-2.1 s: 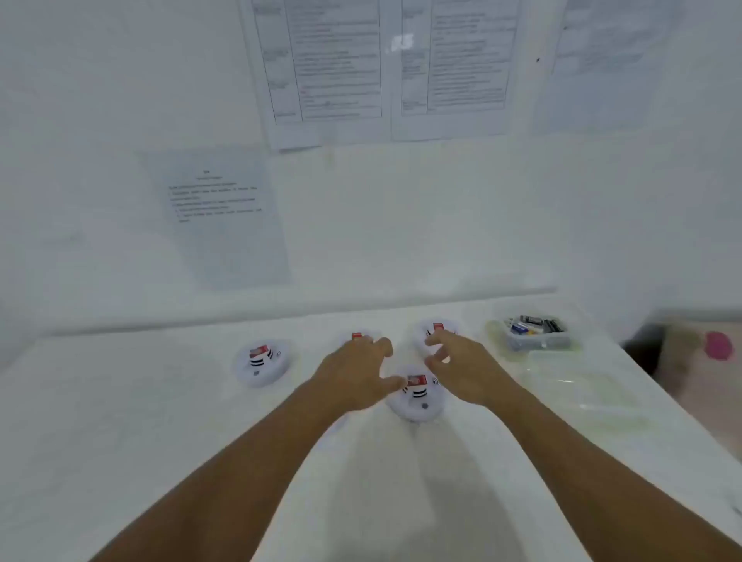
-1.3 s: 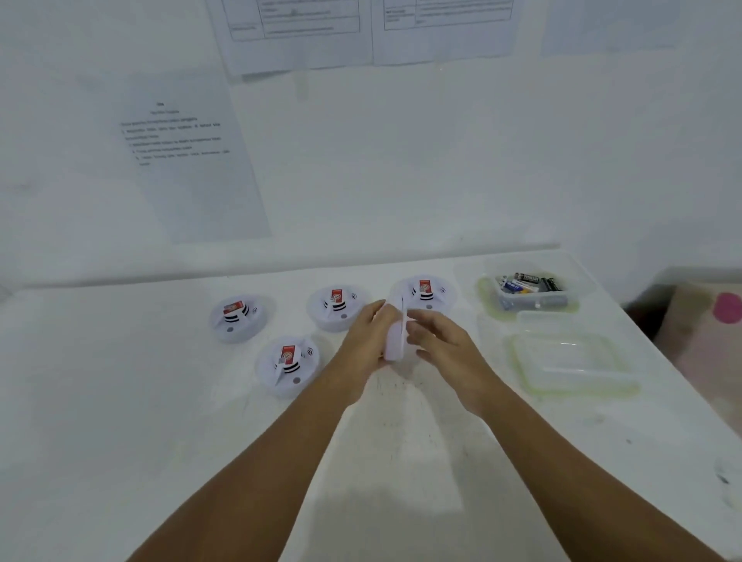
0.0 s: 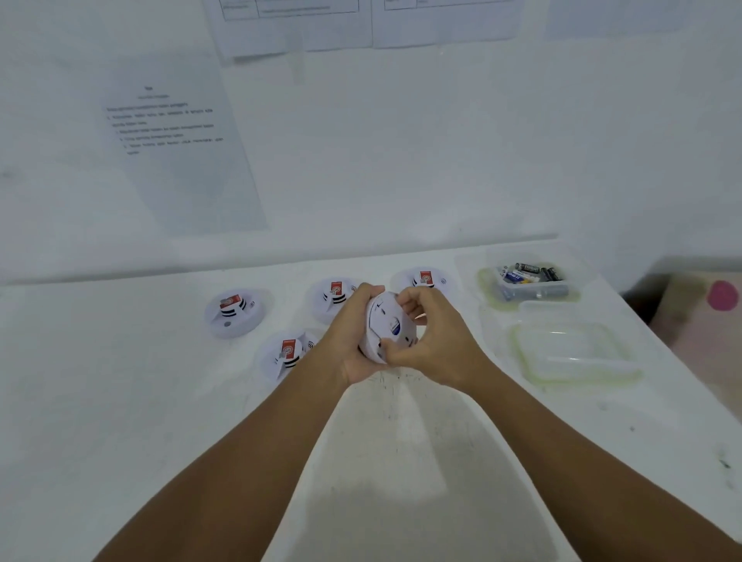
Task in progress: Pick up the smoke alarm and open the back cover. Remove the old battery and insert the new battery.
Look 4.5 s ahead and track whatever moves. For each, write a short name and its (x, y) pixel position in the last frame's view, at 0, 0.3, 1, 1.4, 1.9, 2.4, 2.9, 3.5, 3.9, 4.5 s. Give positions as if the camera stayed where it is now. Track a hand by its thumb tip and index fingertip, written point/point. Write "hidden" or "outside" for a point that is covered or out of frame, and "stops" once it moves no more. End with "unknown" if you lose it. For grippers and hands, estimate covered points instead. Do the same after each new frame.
round white smoke alarm: (383, 328) (382, 313) (381, 316) (382, 317) (386, 316) (388, 314) (386, 315) (392, 309) stops
white plastic back cover: (391, 327) (408, 322) (407, 367) stops
blue and yellow battery: hidden (391, 322) (394, 326) (395, 325) (399, 325) (401, 321) (432, 305) (431, 329) (431, 327) (433, 316)
blue and yellow battery: hidden (386, 320) (387, 322) (389, 322) (391, 322) (394, 319) (391, 319) (398, 315) (400, 316) (409, 307)
left hand: (385, 295)/(403, 307) (379, 284)/(385, 299) (369, 286)/(387, 285) (372, 286)/(394, 286) (376, 284)/(397, 286) (377, 283)/(397, 285) (372, 280)/(395, 283) (382, 276)/(405, 278) (387, 279)/(409, 281) (391, 278)/(404, 281)
right hand: (381, 348)/(396, 303) (409, 347)/(415, 309) (412, 325)/(409, 318) (400, 325)/(402, 315) (401, 318)/(407, 311) (398, 320)/(410, 309) (419, 309)/(419, 302) (399, 328)/(401, 302) (400, 332)/(403, 316) (400, 309)/(406, 293)

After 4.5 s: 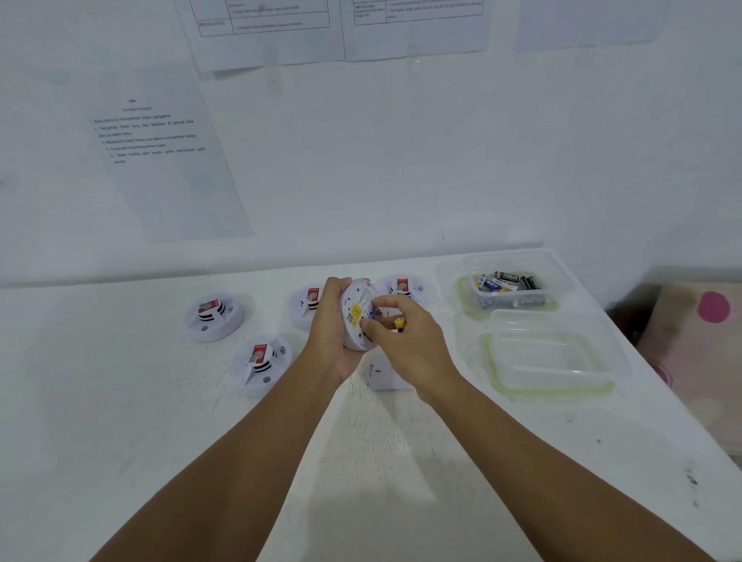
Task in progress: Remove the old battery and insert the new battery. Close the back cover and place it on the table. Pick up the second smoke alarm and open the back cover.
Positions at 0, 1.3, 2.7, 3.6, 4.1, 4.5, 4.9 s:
round white smoke alarm: (359, 314) (461, 306) (349, 361) (333, 356) stops
round white smoke alarm: (260, 363) (260, 363) (260, 363) (241, 341) (234, 335) (237, 336) (229, 337)
blue and yellow battery: (399, 323) hidden (553, 353) stops
blue and yellow battery: (373, 314) (510, 349) (504, 353) stops
left hand: (359, 285)/(373, 288) (437, 272)/(455, 277) (337, 329)/(338, 339) (257, 321)/(248, 325) (216, 297)/(256, 305) (224, 300)/(255, 306) (227, 306)/(244, 312)
right hand: (364, 316)/(372, 300) (520, 328)/(514, 337) (366, 320)/(365, 326) (277, 327)/(275, 310) (230, 345)/(243, 307) (226, 353)/(238, 308) (222, 364)/(232, 312)

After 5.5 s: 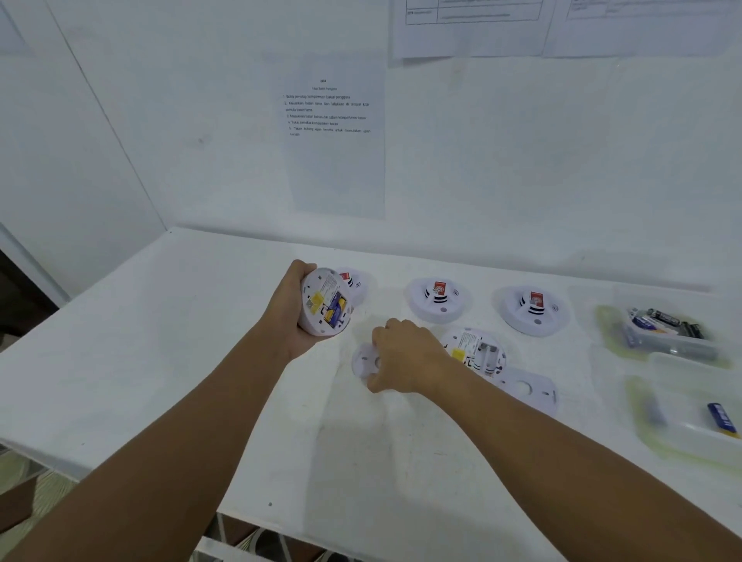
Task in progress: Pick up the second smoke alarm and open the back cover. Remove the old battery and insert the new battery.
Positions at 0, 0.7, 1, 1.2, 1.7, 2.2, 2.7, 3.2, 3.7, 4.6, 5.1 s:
round white smoke alarm: (326, 301) (416, 302) (496, 315) (535, 323) (567, 330) (554, 328) (553, 321) (550, 317) (545, 312) (542, 316) (542, 321)
white plastic back cover: (368, 363) (393, 364) stops
blue and yellow battery: (339, 312) (432, 312) (514, 326) (550, 335) (580, 343) (570, 341) (574, 331) (604, 335) (589, 345) (581, 346) (601, 340)
blue and yellow battery: (332, 307) (426, 308) (509, 321) (548, 330) (582, 338) (569, 335) (566, 329) (562, 324) (557, 321) (556, 322) (553, 333)
left hand: (320, 275)/(333, 281) (409, 273)/(431, 275) (494, 283)/(516, 288) (531, 289)/(558, 297) (568, 297)/(595, 306) (556, 296)/(582, 302) (554, 290)/(577, 297) (550, 286)/(572, 295) (545, 272)/(573, 287) (545, 280)/(566, 297) (539, 287)/(569, 302)
right hand: (368, 378)/(379, 346) (449, 310)/(445, 305) (524, 323)/(524, 317) (555, 334)/(558, 324) (584, 340)/(587, 331) (575, 336)/(581, 328) (572, 330)/(585, 322) (585, 330)/(581, 329) (553, 332)/(560, 304) (552, 331)/(551, 313) (550, 337)/(561, 331)

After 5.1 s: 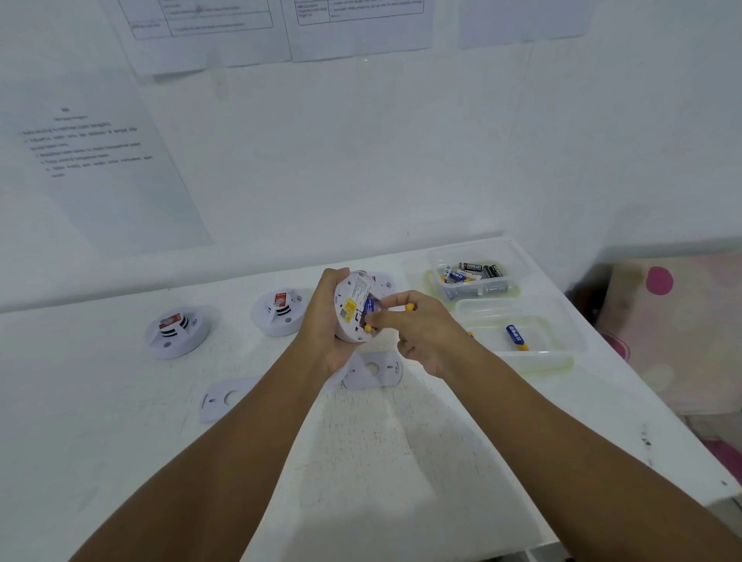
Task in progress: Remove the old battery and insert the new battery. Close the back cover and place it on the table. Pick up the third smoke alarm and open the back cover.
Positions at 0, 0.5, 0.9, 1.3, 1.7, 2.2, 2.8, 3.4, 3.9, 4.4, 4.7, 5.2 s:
round white smoke alarm: (359, 306) (377, 304) (408, 300) (410, 302) (406, 302) (336, 301) (191, 383) (183, 392) stops
round white smoke alarm: (177, 331) (177, 331) (177, 331) (177, 331) (177, 331) (177, 331) (177, 331) (177, 331) (181, 318) (143, 307) (143, 309) (141, 316)
blue and yellow battery: (409, 307) (439, 284) (483, 305) (488, 307) hidden hidden hidden hidden hidden hidden hidden hidden
blue and yellow battery: (369, 314) (410, 323) (442, 329) (473, 336) stops
left hand: (351, 275)/(373, 282) (370, 273)/(386, 279) (402, 267)/(419, 274) (399, 270)/(417, 275) (397, 269)/(413, 275) (326, 265)/(348, 273) (185, 346)/(197, 355) (177, 328)/(156, 331) (198, 322)/(165, 305) (126, 282)/(164, 282) (132, 279)/(159, 283) (140, 288)/(155, 297)
right hand: (368, 319)/(380, 309) (425, 289)/(420, 280) (475, 307)/(469, 313) (475, 308)/(478, 317) (477, 309)/(485, 325) (378, 280)/(379, 290) (220, 337)/(227, 342) (199, 328)/(206, 319) (201, 317)/(205, 304) (141, 318)/(154, 281) (134, 326)/(146, 284) (138, 338)/(142, 293)

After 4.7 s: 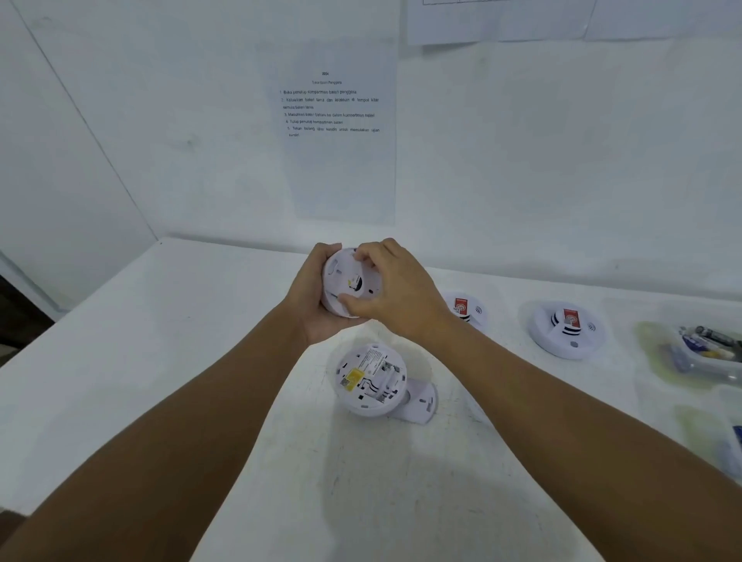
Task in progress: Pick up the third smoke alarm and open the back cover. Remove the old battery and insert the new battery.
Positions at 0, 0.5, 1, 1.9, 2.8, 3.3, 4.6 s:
round white smoke alarm: (349, 283) (347, 290) (339, 292) (298, 276) (390, 290) (547, 321) (619, 335)
white plastic back cover: (355, 283) (353, 290) (346, 292) (363, 304) (370, 315) (374, 321) (374, 321)
blue and yellow battery: hidden hidden hidden (312, 281) (407, 295) (570, 330) (655, 344)
black battery: hidden hidden hidden (306, 279) (399, 292) (562, 325) (634, 341)
left hand: (346, 251)/(371, 262) (352, 262)/(365, 275) (348, 270)/(355, 280) (288, 246)/(306, 254) (382, 260)/(406, 262) (547, 286)/(576, 295) (615, 298)/(645, 308)
right hand: (341, 298)/(356, 258) (342, 311)/(353, 267) (334, 315)/(343, 265) (357, 323)/(369, 292) (428, 294)/(425, 279) (580, 335)/(582, 313) (656, 351)/(659, 331)

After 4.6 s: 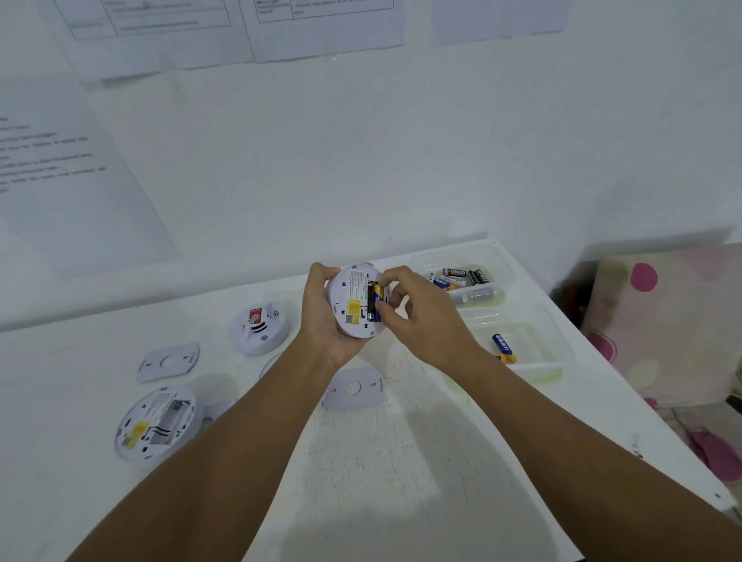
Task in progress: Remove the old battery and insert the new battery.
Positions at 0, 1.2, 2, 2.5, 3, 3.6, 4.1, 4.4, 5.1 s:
round white smoke alarm: (361, 300) (338, 305) (329, 300) (329, 306) (328, 312) (327, 314) (322, 309) stops
blue and yellow battery: (379, 299) (361, 295) hidden hidden hidden hidden hidden (358, 313) hidden
black battery: (371, 301) (350, 306) (338, 300) (339, 312) (338, 317) (335, 320) (331, 313) (333, 309) (346, 308)
left hand: (345, 272)/(373, 272) (325, 275)/(352, 276) (316, 269)/(343, 272) (323, 276)/(341, 285) (324, 282)/(349, 288) (319, 286)/(346, 293) (315, 278)/(337, 287) (311, 280)/(326, 294) (308, 282)/(331, 287)
right hand: (381, 304)/(379, 288) (356, 301)/(365, 289) (350, 314)/(345, 281) (343, 326)/(341, 303) (341, 335)/(341, 318) (336, 338)/(337, 322) (333, 333)/(332, 310) (330, 317)/(330, 303) (343, 301)/(348, 305)

